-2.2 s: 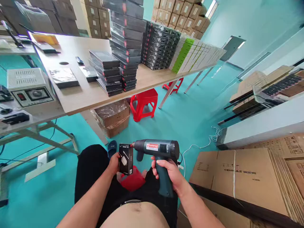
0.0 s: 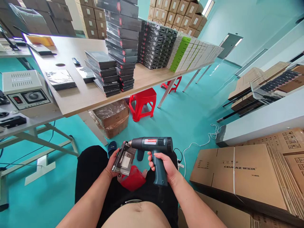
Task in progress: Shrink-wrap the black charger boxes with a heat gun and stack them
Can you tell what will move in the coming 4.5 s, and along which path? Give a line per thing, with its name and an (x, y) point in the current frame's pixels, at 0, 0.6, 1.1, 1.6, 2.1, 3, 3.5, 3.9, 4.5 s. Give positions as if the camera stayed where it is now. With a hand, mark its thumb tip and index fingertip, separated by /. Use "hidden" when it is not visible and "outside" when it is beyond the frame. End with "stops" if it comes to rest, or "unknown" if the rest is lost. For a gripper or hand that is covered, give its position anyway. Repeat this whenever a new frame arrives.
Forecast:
teal and black heat gun: (155, 149) (141, 170) (144, 160) (155, 150) (153, 164) (154, 155) (152, 152) (162, 156) (165, 158)
black charger box: (124, 159) (124, 157) (124, 152) (124, 156) (122, 155) (122, 152) (121, 149) (123, 150) (118, 151)
left hand: (122, 150)/(131, 152) (120, 149)/(126, 149) (120, 150)/(125, 151) (119, 149)/(125, 150) (118, 148)/(125, 148) (116, 147)/(122, 148) (114, 147)/(120, 147) (116, 147)/(121, 146) (117, 155)/(118, 151)
right hand: (156, 155)/(150, 154) (149, 188)/(149, 188) (145, 177)/(143, 177) (156, 163)/(152, 161) (158, 177)/(152, 174) (149, 166)/(146, 164) (150, 161)/(147, 159) (160, 163)/(155, 162) (164, 165)/(158, 163)

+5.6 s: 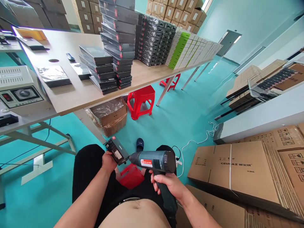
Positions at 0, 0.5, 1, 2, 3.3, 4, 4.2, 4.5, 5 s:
teal and black heat gun: (157, 165) (162, 154) (158, 157) (159, 170) (157, 156) (172, 159) (173, 156) (168, 155) (161, 156)
black charger box: (116, 151) hidden hidden (120, 153) (122, 157) (127, 153) stops
right hand: (157, 177)/(152, 173) (160, 162)/(154, 160) (156, 169)/(150, 166) (160, 181)/(153, 178) (156, 168)/(151, 165) (172, 166)/(165, 165) (173, 162)/(166, 161) (169, 161)/(163, 160) (162, 164)/(157, 163)

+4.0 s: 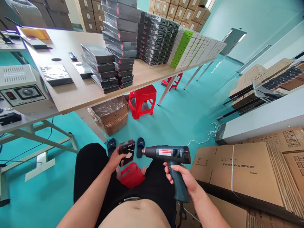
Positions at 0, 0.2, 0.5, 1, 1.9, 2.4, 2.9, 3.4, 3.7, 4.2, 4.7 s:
teal and black heat gun: (172, 158) (173, 156) (168, 155) (161, 155) (152, 158) (156, 150) (159, 155) (160, 155) (148, 155) (157, 154) (151, 157)
black charger box: (127, 152) (129, 150) (129, 151) (128, 151) (125, 153) (129, 151) (126, 152) (129, 153) (124, 153) (125, 154) (119, 157)
left hand: (127, 154)/(126, 148) (125, 155)/(127, 149) (124, 156)/(127, 148) (123, 156)/(127, 148) (123, 158)/(128, 151) (122, 156)/(126, 149) (122, 156)/(125, 148) (123, 156)/(126, 149) (123, 157)/(127, 150) (122, 156)/(123, 150) (117, 153)/(118, 150)
right hand: (172, 166)/(165, 164) (173, 162)/(166, 161) (169, 161)/(163, 160) (161, 163)/(156, 162) (151, 170)/(148, 169) (153, 160)/(150, 159) (156, 162)/(153, 161) (155, 165)/(153, 165) (146, 168)/(143, 169) (157, 162)/(153, 160) (152, 172)/(148, 171)

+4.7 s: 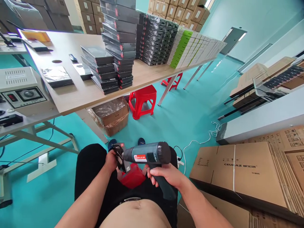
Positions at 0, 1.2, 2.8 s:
teal and black heat gun: (151, 158) (153, 147) (164, 167)
left hand: (117, 153)/(118, 151) (118, 146)/(122, 146) (115, 147)/(124, 146)
right hand: (152, 172)/(148, 172) (154, 157)/(151, 155) (169, 177)/(161, 176)

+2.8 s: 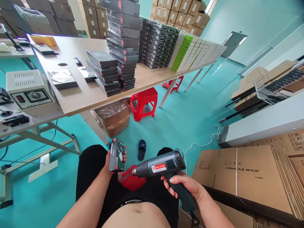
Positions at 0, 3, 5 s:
teal and black heat gun: (165, 168) hidden (162, 154)
black charger box: (117, 156) (102, 52) (102, 52)
black charger box: (63, 79) (99, 118) (133, 158)
left hand: (117, 148)/(126, 147) (107, 126)/(102, 118) (132, 163)/(133, 158)

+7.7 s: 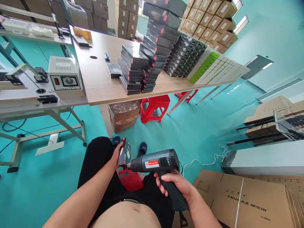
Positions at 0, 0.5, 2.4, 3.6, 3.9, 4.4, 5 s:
teal and black heat gun: (159, 166) (154, 155) (158, 154) (163, 159) (165, 162) (159, 162) (156, 163)
right hand: (163, 176)/(156, 175) (154, 165)/(150, 163) (156, 168)/(151, 165) (163, 172)/(158, 169) (164, 175)/(159, 172) (158, 173)/(153, 169) (152, 174)/(148, 171)

